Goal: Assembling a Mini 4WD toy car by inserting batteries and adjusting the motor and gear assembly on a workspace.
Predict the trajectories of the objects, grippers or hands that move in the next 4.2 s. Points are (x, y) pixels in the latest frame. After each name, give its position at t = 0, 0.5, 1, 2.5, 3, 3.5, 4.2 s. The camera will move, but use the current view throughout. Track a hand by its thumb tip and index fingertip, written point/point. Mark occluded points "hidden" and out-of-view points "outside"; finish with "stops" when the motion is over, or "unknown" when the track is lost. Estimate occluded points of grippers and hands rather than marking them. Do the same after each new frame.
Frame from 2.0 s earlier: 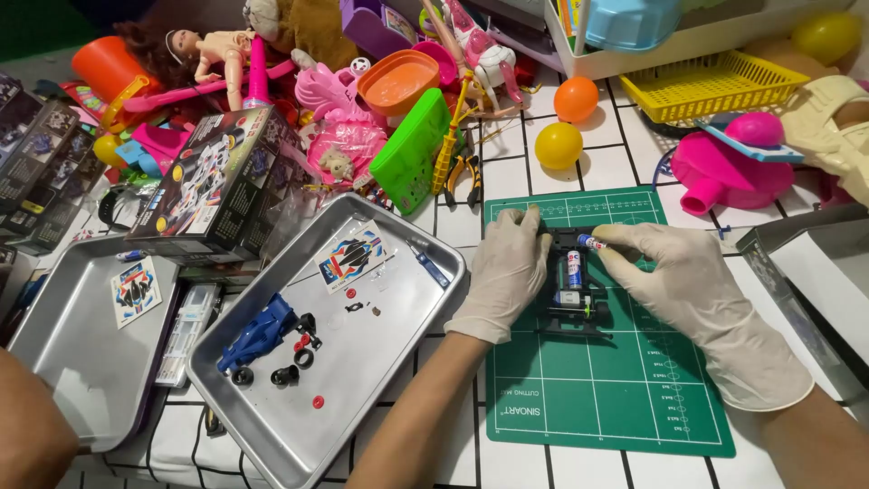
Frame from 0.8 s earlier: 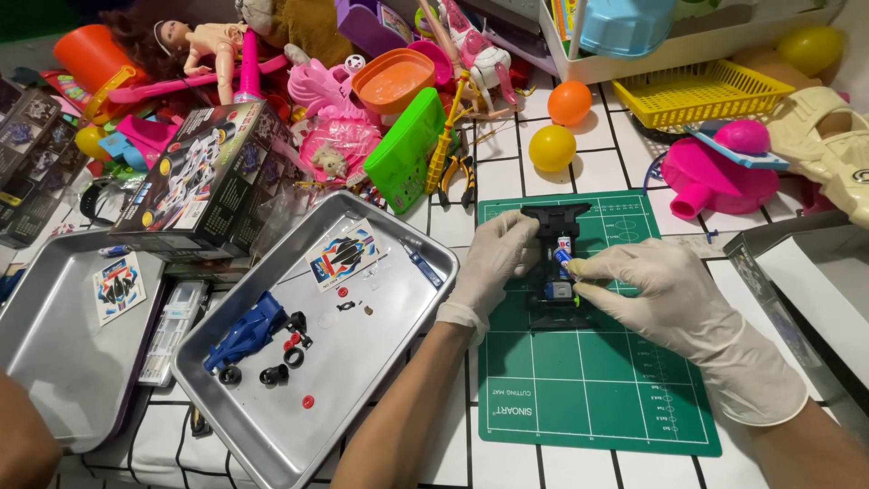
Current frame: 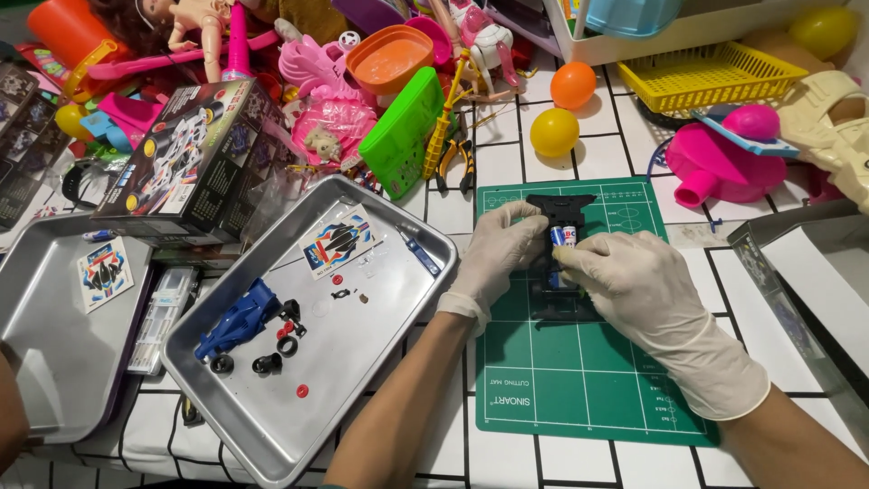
black toy car chassis: (561, 259) (564, 259) (565, 257) (572, 243) (577, 231) stops
blue and white AA battery: (558, 243) (560, 243) (558, 243) (566, 228) (569, 217) stops
blue and white AA battery: (570, 238) (572, 237) (573, 236) (581, 226) (585, 222) stops
left hand: (550, 228)/(554, 223) (554, 228)/(553, 224) (555, 227)/(553, 223) (574, 235)/(560, 210) (589, 231)/(578, 216) (586, 234)/(574, 229) (588, 224)/(552, 241)
right hand: (572, 264)/(558, 251) (573, 256)/(562, 253) (570, 259)/(561, 255) (585, 250)/(581, 232) (593, 242)/(614, 208) (593, 243)/(613, 211) (593, 245)/(610, 226)

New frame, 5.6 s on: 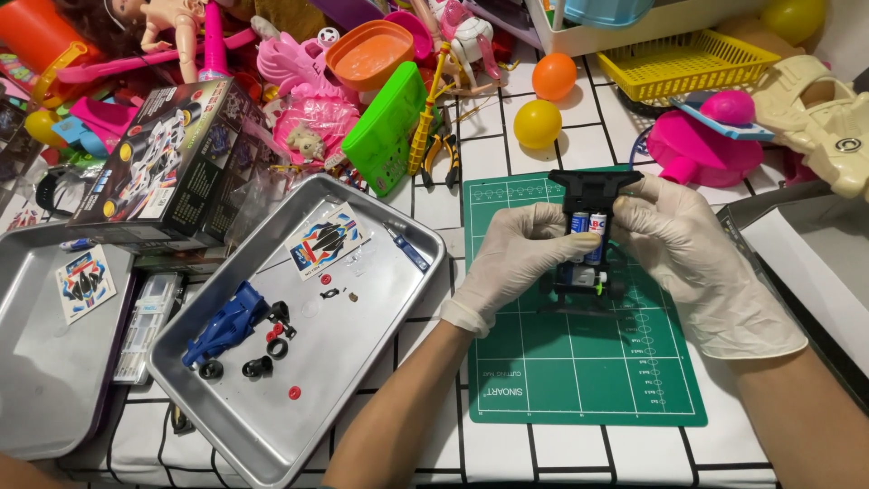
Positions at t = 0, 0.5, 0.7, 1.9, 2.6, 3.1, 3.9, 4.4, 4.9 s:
black toy car chassis: (588, 239) (586, 236) (587, 239) (585, 243) (585, 243) (584, 243) (587, 240) (568, 228) (557, 234)
blue and white AA battery: (578, 228) (578, 228) (579, 232) (577, 234) (577, 234) (576, 234) (581, 231) (560, 216) (551, 218)
blue and white AA battery: (596, 232) (594, 232) (595, 236) (593, 239) (593, 239) (592, 239) (595, 236) (575, 219) (565, 219)
left hand: (597, 241)/(588, 238) (597, 239)/(591, 230) (598, 243)/(595, 232) (597, 245)/(591, 235) (597, 245)/(589, 237) (595, 245)/(587, 240) (599, 240)/(587, 240) (593, 228)/(576, 219) (588, 228)/(568, 219)
right hand: (616, 204)/(600, 184) (599, 216)/(603, 182) (595, 217)/(598, 186) (589, 219)/(594, 191) (590, 219)/(594, 192) (588, 221)/(592, 191) (600, 218)/(602, 179) (599, 202)/(608, 171) (575, 237)/(585, 183)

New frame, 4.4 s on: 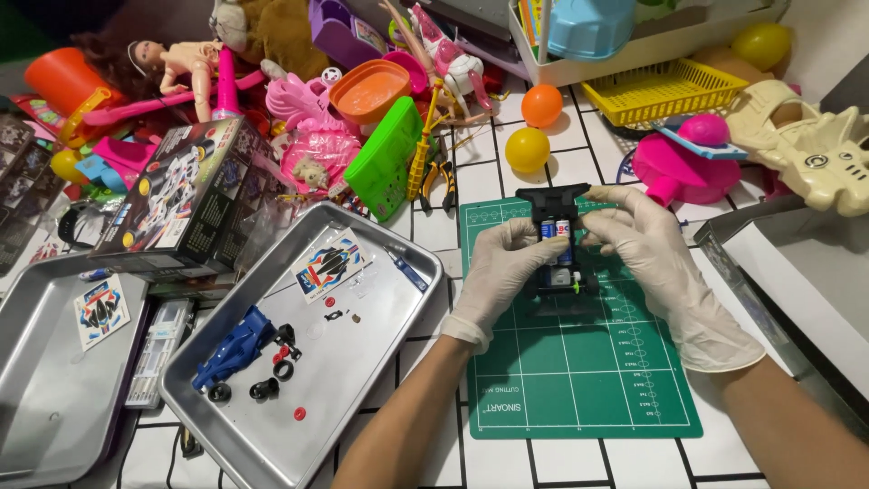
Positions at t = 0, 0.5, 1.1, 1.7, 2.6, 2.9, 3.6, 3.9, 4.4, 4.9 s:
black toy car chassis: (557, 244) (547, 250) (551, 252) (558, 263) (558, 267) (555, 267) (560, 271) (561, 272) stops
blue and white AA battery: (549, 234) (539, 235) (549, 243) (555, 248) (553, 264) (550, 263) (580, 271) (581, 272) (587, 276) (588, 274)
blue and white AA battery: (562, 236) (552, 236) (560, 245) (566, 249) hidden hidden (565, 271) (563, 273) (563, 255) (563, 263)
left hand: (579, 243)/(564, 236) (576, 244)/(557, 237) (556, 233)/(553, 252) (551, 237)/(548, 259) (544, 241)/(540, 262) (552, 240)/(547, 264) (551, 241)/(547, 263) (556, 241)/(551, 263) (552, 245)/(549, 267) (549, 244)/(545, 262)
right hand: (584, 219)/(592, 190) (564, 253)/(571, 202) (555, 261)/(553, 226) (552, 266)/(555, 235) (560, 267)/(550, 256) (558, 273)/(556, 255) (602, 267)/(559, 261) (594, 262)/(555, 260) (588, 263)/(549, 272) (577, 262)/(549, 273)

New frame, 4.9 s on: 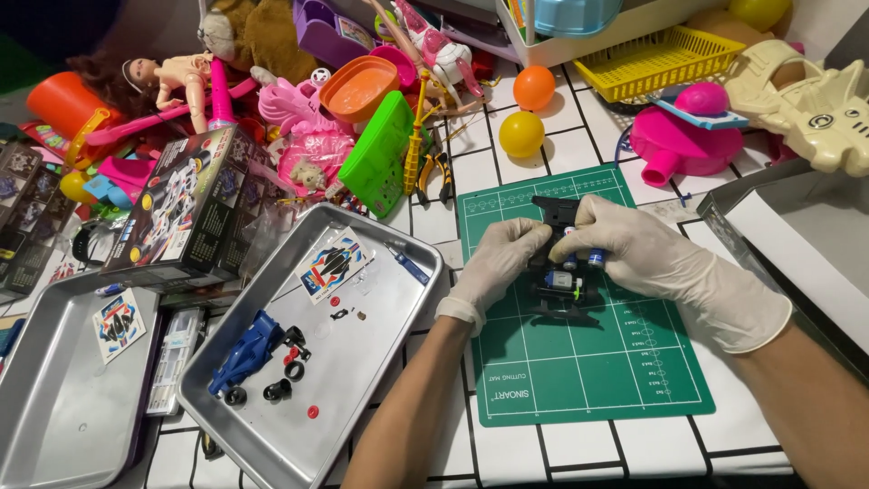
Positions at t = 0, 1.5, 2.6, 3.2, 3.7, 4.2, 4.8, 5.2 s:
black toy car chassis: (563, 262) (571, 282) hidden (597, 245) (559, 254) (566, 285) stops
blue and white AA battery: (596, 257) (616, 218) (372, 290) (395, 285) stops
blue and white AA battery: (570, 247) (569, 237) (386, 267) (404, 280) stops
small black plastic gear cover: (301, 353) (301, 353) (301, 353) (297, 356) (313, 334) (562, 241) (560, 247) (555, 250)
left hand: (553, 229)/(551, 247) (557, 248)/(539, 257) (549, 274)/(549, 238) (162, 325)/(166, 330) (394, 294)/(380, 309) (535, 269)/(535, 232) (558, 261)/(560, 235) (547, 258)/(542, 242)
right hand: (583, 246)/(555, 258) (573, 236)/(558, 228) (365, 297)/(346, 291) (302, 350)/(299, 348) (312, 328)/(309, 327) (562, 233)/(553, 235) (567, 241)/(558, 242) (574, 255)/(556, 244)

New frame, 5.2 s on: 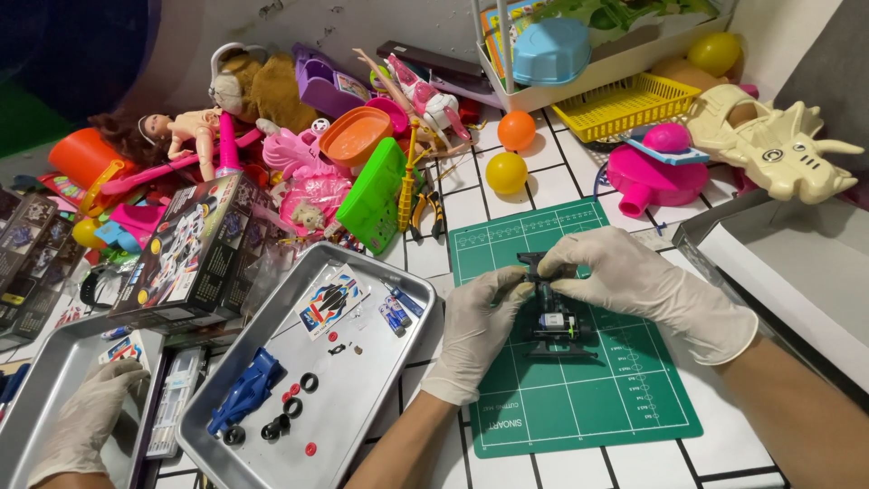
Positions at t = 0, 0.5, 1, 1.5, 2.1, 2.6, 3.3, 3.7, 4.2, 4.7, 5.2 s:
left hand: (530, 286)/(524, 271) (531, 304)/(532, 272) (530, 302)/(537, 275) (528, 301)/(535, 276) (528, 303)/(538, 283) (529, 297)/(548, 277) (528, 298)/(549, 282) (528, 303)/(551, 287) (528, 300)/(552, 285) (527, 298)/(544, 276) (525, 290)/(526, 276)
right hand: (556, 283)/(538, 273) (561, 287)/(547, 286) (565, 288)/(552, 283) (564, 287)/(549, 285) (567, 287)/(556, 287) (566, 287)/(558, 285) (571, 289)/(559, 286) (568, 280)/(555, 277) (566, 289)/(556, 284) (577, 276)/(561, 271) (571, 280)/(542, 278)

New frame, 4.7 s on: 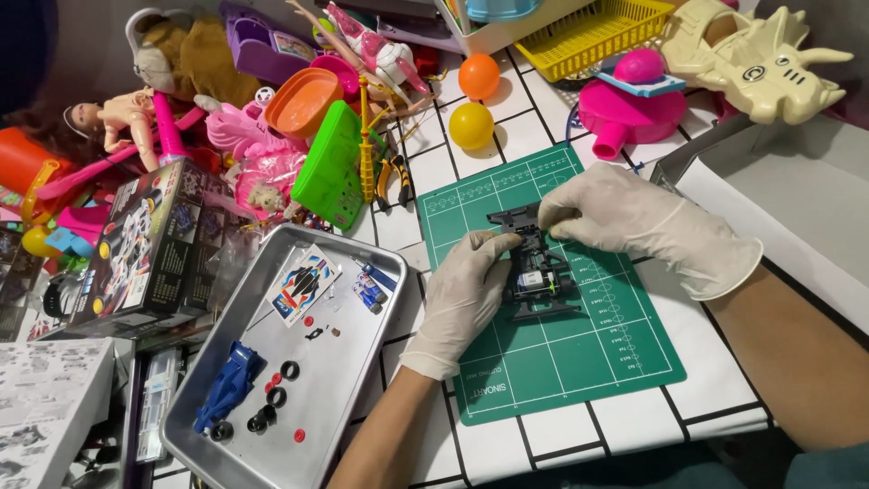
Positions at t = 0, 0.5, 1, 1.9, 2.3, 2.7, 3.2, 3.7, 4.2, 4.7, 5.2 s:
black toy car chassis: (531, 265) (518, 261) (519, 258) (522, 261) (515, 261) (512, 267) (530, 247) (510, 259) (507, 267) (508, 241) (510, 281)
small black plastic gear cover: (527, 238) (517, 238) (515, 236) (517, 244) (509, 234) (492, 232) hidden hidden hidden hidden hidden
small black wheel: (267, 416) (267, 416) (267, 416) (267, 416) (267, 416) (267, 416) (267, 416) (267, 416) (262, 416) (267, 357) (490, 236)
left hand: (505, 261)/(521, 236) (502, 253)/(502, 238) (505, 246)/(506, 233) (503, 255)/(501, 239) (497, 249)/(490, 233) (481, 237)/(479, 232) (501, 225)/(497, 218) (467, 240)/(469, 228) (479, 244)/(481, 238) (480, 227)/(484, 219) (480, 245)/(482, 211)
right hand: (555, 232)/(538, 228) (549, 238)/(518, 238) (539, 237)/(517, 228) (532, 244)/(513, 234) (529, 231)/(519, 221) (473, 227)/(460, 214) (273, 332)/(264, 328) (274, 318)/(273, 315) (263, 404)/(249, 417) (265, 357)/(245, 356) (498, 236)/(480, 220)

